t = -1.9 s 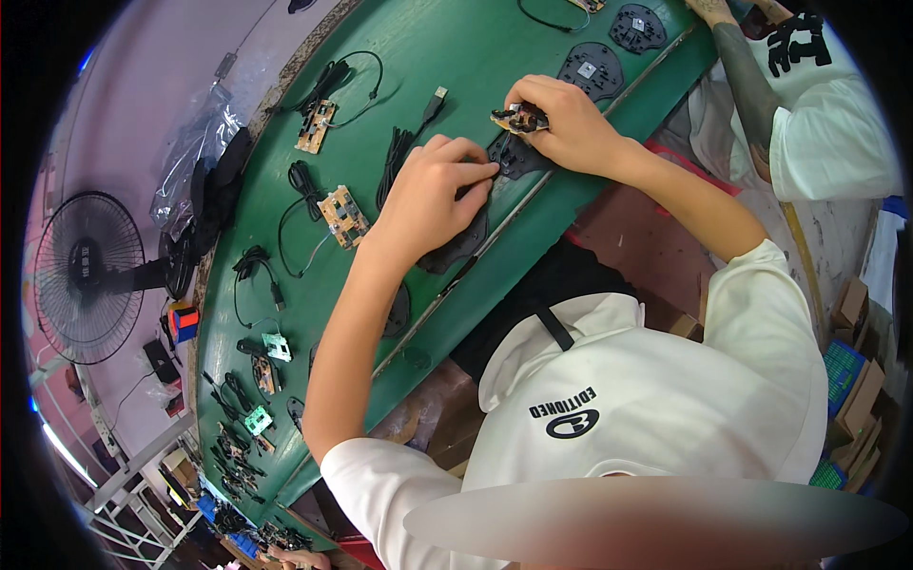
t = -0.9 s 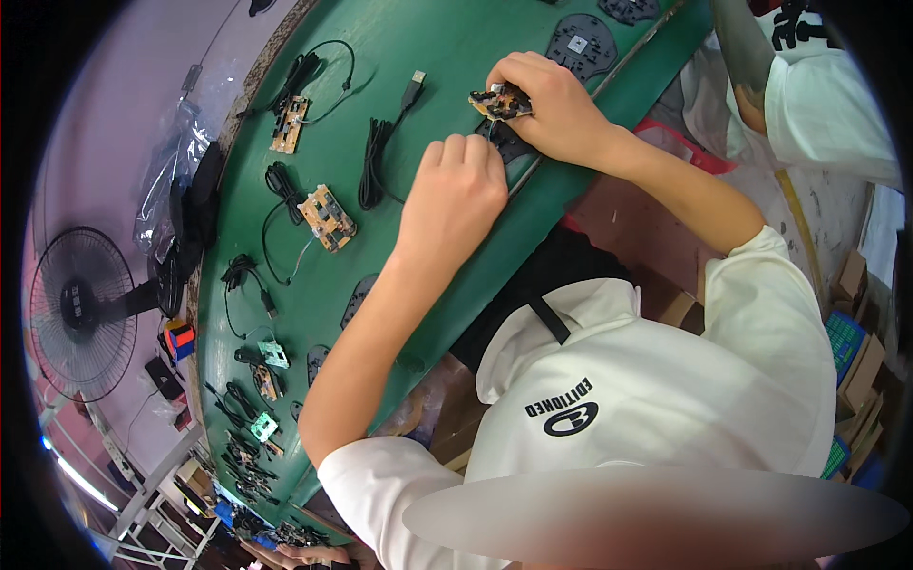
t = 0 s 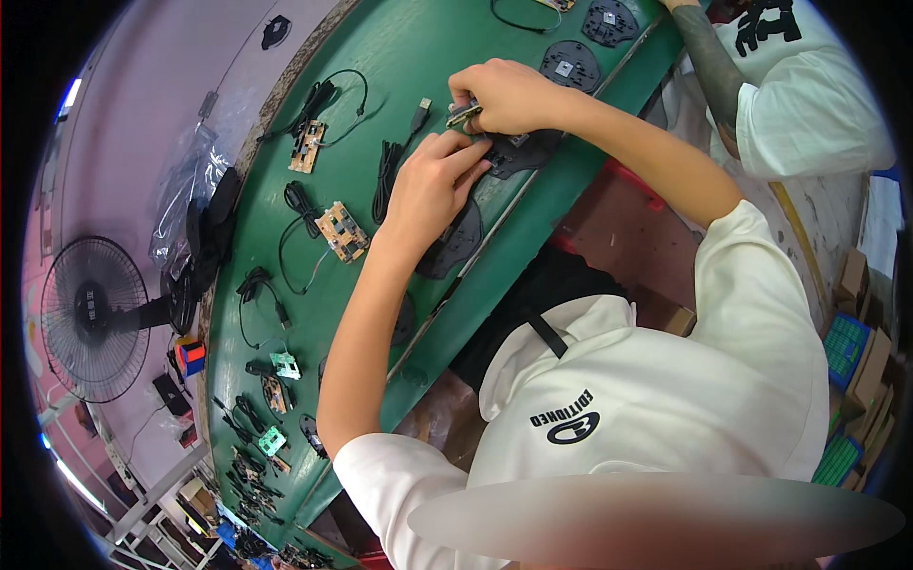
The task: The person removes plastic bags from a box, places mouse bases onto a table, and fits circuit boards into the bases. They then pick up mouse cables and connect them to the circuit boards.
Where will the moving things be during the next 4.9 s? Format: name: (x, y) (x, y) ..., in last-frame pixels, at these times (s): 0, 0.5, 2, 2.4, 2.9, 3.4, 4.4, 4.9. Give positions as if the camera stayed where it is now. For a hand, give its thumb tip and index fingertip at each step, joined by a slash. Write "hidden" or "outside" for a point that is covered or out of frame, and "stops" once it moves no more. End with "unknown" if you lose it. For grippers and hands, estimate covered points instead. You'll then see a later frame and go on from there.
tan circuit board with black USB cable: (464, 113) (482, 105) (506, 136) (475, 137) (478, 136) (485, 132) (494, 129) (503, 134)
black plastic mouse base: (521, 151) (521, 140) (521, 147) (491, 149) (493, 149) (499, 146) (512, 144) (520, 148)
left hand: (485, 165)/(485, 143) (486, 162)/(486, 138) (497, 165)/(475, 133) (469, 162)/(451, 127) (467, 161)/(453, 130) (473, 159)/(459, 135) (484, 151)/(463, 124) (490, 155)/(474, 126)
right hand: (473, 127)/(475, 105) (478, 129)/(476, 108) (533, 137)/(511, 112) (502, 143)/(485, 122) (505, 144)/(488, 124) (513, 138)/(497, 118) (506, 116)/(506, 103) (525, 129)/(512, 110)

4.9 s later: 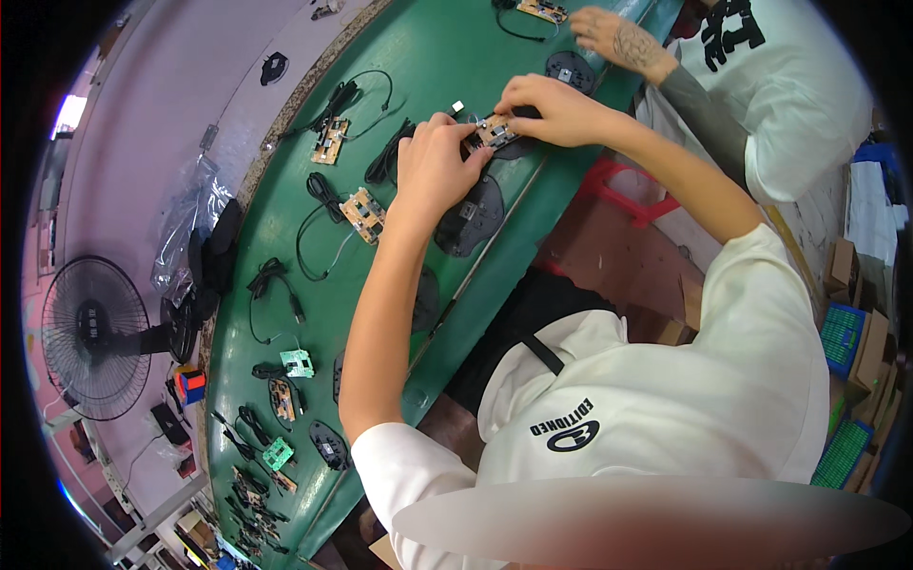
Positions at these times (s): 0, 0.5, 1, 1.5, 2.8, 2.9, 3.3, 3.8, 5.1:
tan circuit board with black USB cable: (494, 133) (498, 133) (495, 138) (495, 140) (496, 138) (497, 137) (497, 143) (484, 154) (492, 149)
black plastic mouse base: (509, 144) (511, 146) (514, 147) (512, 149) (510, 145) (514, 145) (514, 149) (500, 161) (504, 161)
left hand: (485, 151)/(469, 129) (487, 157)/(473, 128) (494, 160)/(475, 128) (483, 173)/(458, 121) (493, 174)/(473, 132) (499, 171)/(471, 135) (495, 169)/(468, 137) (487, 183)/(463, 149) (488, 179)/(469, 147)
right hand: (512, 127)/(500, 113) (524, 135)/(501, 119) (513, 123)/(509, 116) (527, 134)/(507, 117) (527, 135)/(509, 116) (518, 126)/(503, 106) (498, 122)/(480, 124) (487, 135)/(488, 131) (526, 152)/(506, 132)

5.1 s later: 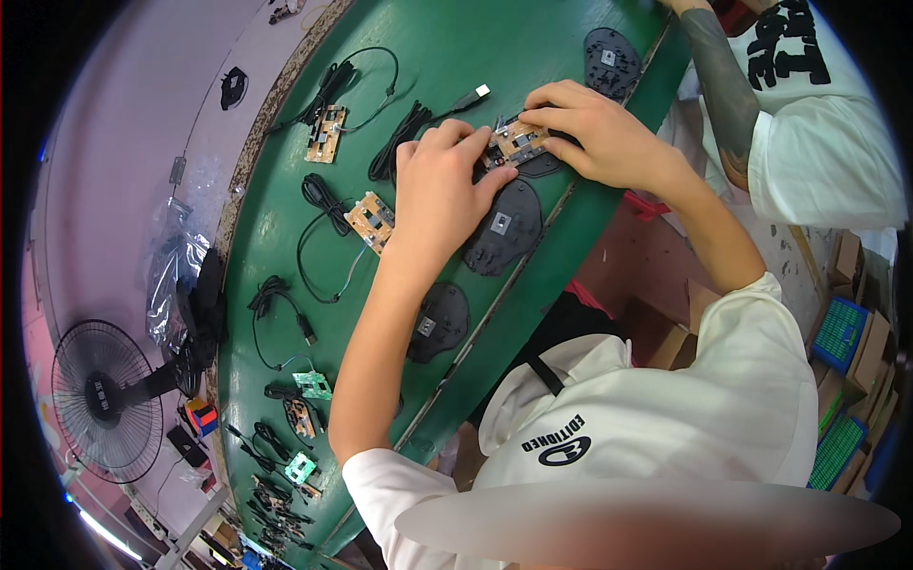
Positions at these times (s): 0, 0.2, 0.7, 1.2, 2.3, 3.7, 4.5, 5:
tan circuit board with black USB cable: (515, 141) (515, 141) (473, 151) (472, 149) (490, 152) stops
black plastic mouse base: (532, 158) (533, 158) (494, 163) (491, 160) (495, 147) (516, 164) stops
black plastic mouse base: (350, 455) (350, 455) (350, 455) (350, 455) (350, 455) (350, 455) (348, 456) (344, 475)
left hand: (509, 173)/(486, 137) (511, 168)/(486, 138) (473, 178)/(447, 149) (469, 186)/(451, 153) (453, 208)/(439, 177) (401, 401)/(356, 398) (378, 440)/(345, 424) (356, 451)/(324, 442)
right hand: (549, 141)/(526, 119) (549, 140)/(525, 121) (518, 143)/(487, 130) (518, 154)/(488, 132) (541, 145)/(511, 108) (455, 319)/(435, 301) (297, 287)/(272, 262) (380, 48)/(349, 23)

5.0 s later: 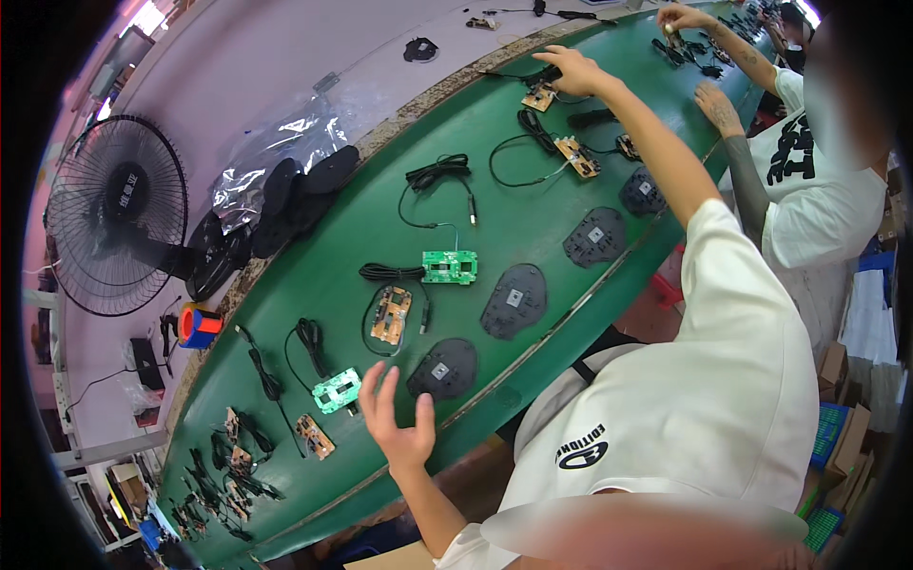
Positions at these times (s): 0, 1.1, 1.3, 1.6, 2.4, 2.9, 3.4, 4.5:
tan circuit board with black USB cable: (539, 97) hidden hidden (491, 200) (374, 334) (418, 378) (437, 364) (436, 327)
left hand: (424, 396)/(394, 368) (379, 374)/(365, 360) (429, 293)/(402, 262) (442, 242)/(428, 212) (384, 338)/(376, 319) (421, 384)/(398, 362) (334, 364)/(379, 298) (425, 397)/(421, 390)
right hand: (551, 80)/(538, 55) (507, 9)/outside (444, 68)/(436, 46) (490, 168)/(477, 133) (390, 203)/(392, 196) (472, 377)/(435, 345) (470, 383)/(442, 352) (431, 352)/(425, 333)

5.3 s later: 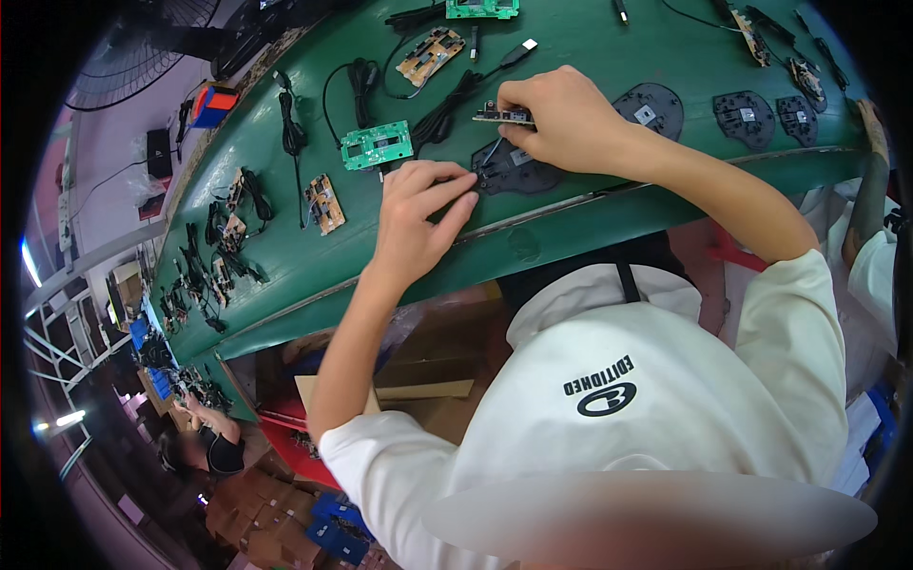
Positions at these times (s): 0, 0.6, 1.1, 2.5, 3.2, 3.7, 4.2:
tan circuit board with black USB cable: (505, 115) (487, 110) (488, 105) (505, 137) (510, 158) (519, 151) (525, 149)
black plastic mouse base: (516, 164) (521, 163) (520, 161) (527, 165) (531, 170) (538, 169) (544, 170)
left hand: (466, 201)/(472, 180) (463, 182)/(475, 169) (451, 193)/(463, 171) (479, 168)/(486, 141) (476, 174)/(483, 141) (503, 184)/(490, 147) (504, 181)/(500, 147)
right hand: (509, 131)/(515, 112) (504, 124)/(505, 104) (501, 125)/(502, 101) (498, 152)/(497, 115) (524, 191)/(506, 138) (557, 161)/(538, 135) (572, 153)/(547, 134)

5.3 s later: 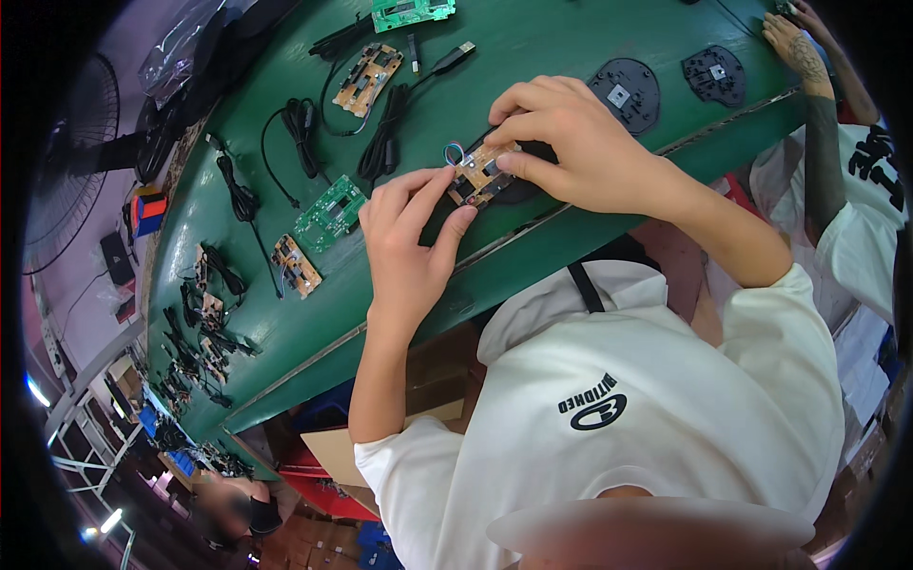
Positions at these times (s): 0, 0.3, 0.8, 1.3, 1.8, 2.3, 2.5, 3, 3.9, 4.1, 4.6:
right hand: (510, 163)/(501, 147) (515, 150)/(506, 141) (522, 150)/(511, 139) (536, 160)/(506, 145) (515, 176)/(508, 148) (513, 164)/(505, 143) (512, 155)/(501, 144) (516, 150)/(503, 143) (520, 153)/(511, 143) (527, 155)/(513, 141) (540, 160)/(509, 139)

